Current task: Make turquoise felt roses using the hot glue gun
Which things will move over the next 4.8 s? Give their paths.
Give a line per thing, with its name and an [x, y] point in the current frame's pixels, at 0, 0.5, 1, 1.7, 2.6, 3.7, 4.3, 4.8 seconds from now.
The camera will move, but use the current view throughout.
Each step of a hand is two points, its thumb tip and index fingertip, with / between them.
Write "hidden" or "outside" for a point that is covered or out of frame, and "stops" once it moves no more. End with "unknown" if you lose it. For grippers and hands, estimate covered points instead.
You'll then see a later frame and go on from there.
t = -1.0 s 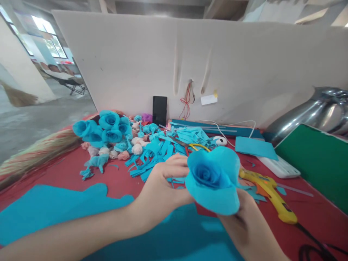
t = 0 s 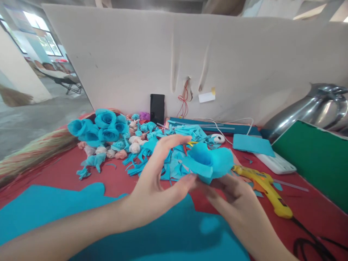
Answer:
turquoise felt rose: [208, 162] [200, 167] [202, 175] [205, 183] [203, 186] [213, 180] [217, 218] [218, 219]
left hand: [193, 172]/[194, 140] [178, 170]/[194, 175] [191, 184]/[204, 172] [203, 203]/[215, 203] [191, 180]/[203, 183] [186, 163]/[198, 156] [202, 184]/[199, 199] [207, 204]/[209, 214]
right hand: [198, 182]/[193, 186] [192, 185]/[190, 186] [190, 191]/[189, 187] [199, 196]/[181, 207] [198, 204]/[190, 223] [200, 194]/[193, 191] [212, 198]/[200, 188] [218, 200]/[202, 192]

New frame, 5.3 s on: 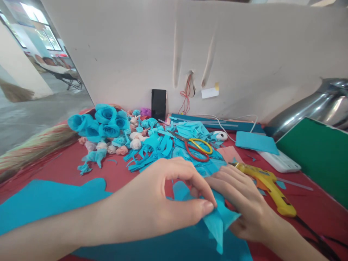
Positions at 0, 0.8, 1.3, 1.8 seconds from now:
turquoise felt rose: [219, 216] [214, 199] [205, 230] [204, 241]
left hand: [208, 205]/[211, 213] [197, 158]/[213, 168] [203, 173]/[213, 189] [220, 214]/[212, 224]
right hand: [221, 199]/[203, 189] [206, 201]/[208, 207] [202, 230]/[204, 237] [209, 239]/[208, 238]

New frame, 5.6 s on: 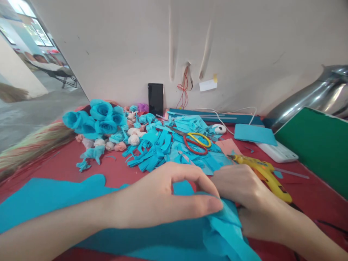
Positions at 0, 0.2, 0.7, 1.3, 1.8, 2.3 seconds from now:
turquoise felt rose: [226, 229] [227, 236] [218, 235] [216, 206] [205, 183] [216, 168]
left hand: [222, 204]/[217, 210] [224, 219]/[226, 230] outside/[233, 237] [216, 198]/[216, 197] [213, 174]/[203, 173] [199, 160]/[200, 147]

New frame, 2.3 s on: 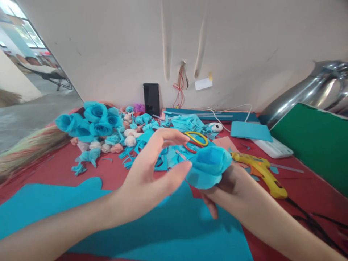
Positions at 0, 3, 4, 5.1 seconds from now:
turquoise felt rose: [208, 167] [237, 208] [234, 199] [217, 175]
left hand: [189, 159]/[190, 146] [204, 191]/[204, 190] [204, 188]/[209, 191] [175, 143]/[190, 145]
right hand: [196, 186]/[195, 182] [202, 202]/[207, 171] [210, 205]/[208, 166] [197, 184]/[196, 181]

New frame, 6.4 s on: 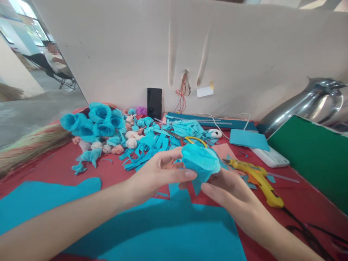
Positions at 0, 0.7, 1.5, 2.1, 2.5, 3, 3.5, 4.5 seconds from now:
turquoise felt rose: [200, 165] [204, 160] [205, 169] [200, 170] [203, 176] [199, 194] [203, 200] [214, 191]
left hand: [200, 174]/[204, 166] [191, 173]/[192, 139] [190, 180]/[202, 174] [193, 181]/[203, 172] [200, 188]/[204, 177] [204, 203]/[205, 167] [192, 206]/[212, 171] [208, 207]/[204, 149]
right hand: [196, 182]/[185, 171] [192, 177]/[186, 169] [191, 185]/[187, 182] [187, 190]/[187, 191] [190, 189]/[187, 188] [196, 195]/[190, 181] [204, 194]/[196, 183] [202, 187]/[211, 192]

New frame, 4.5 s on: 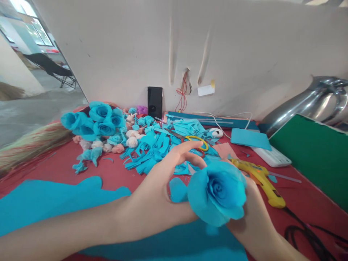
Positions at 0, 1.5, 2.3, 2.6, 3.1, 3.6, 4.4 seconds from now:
turquoise felt rose: [217, 191] [215, 181] [225, 181] [224, 181] [223, 180] [224, 178] [222, 179]
left hand: [212, 208]/[208, 148] [210, 198]/[215, 143] [195, 155]/[194, 173] [200, 162]/[192, 170] [202, 161]/[192, 170] [212, 180]/[203, 174] [205, 174]/[196, 165]
right hand: [204, 187]/[214, 192] [217, 187]/[227, 203] [222, 181]/[227, 200] [222, 179]/[222, 195] [223, 179]/[225, 198] [219, 180]/[224, 198] [217, 182]/[225, 203]

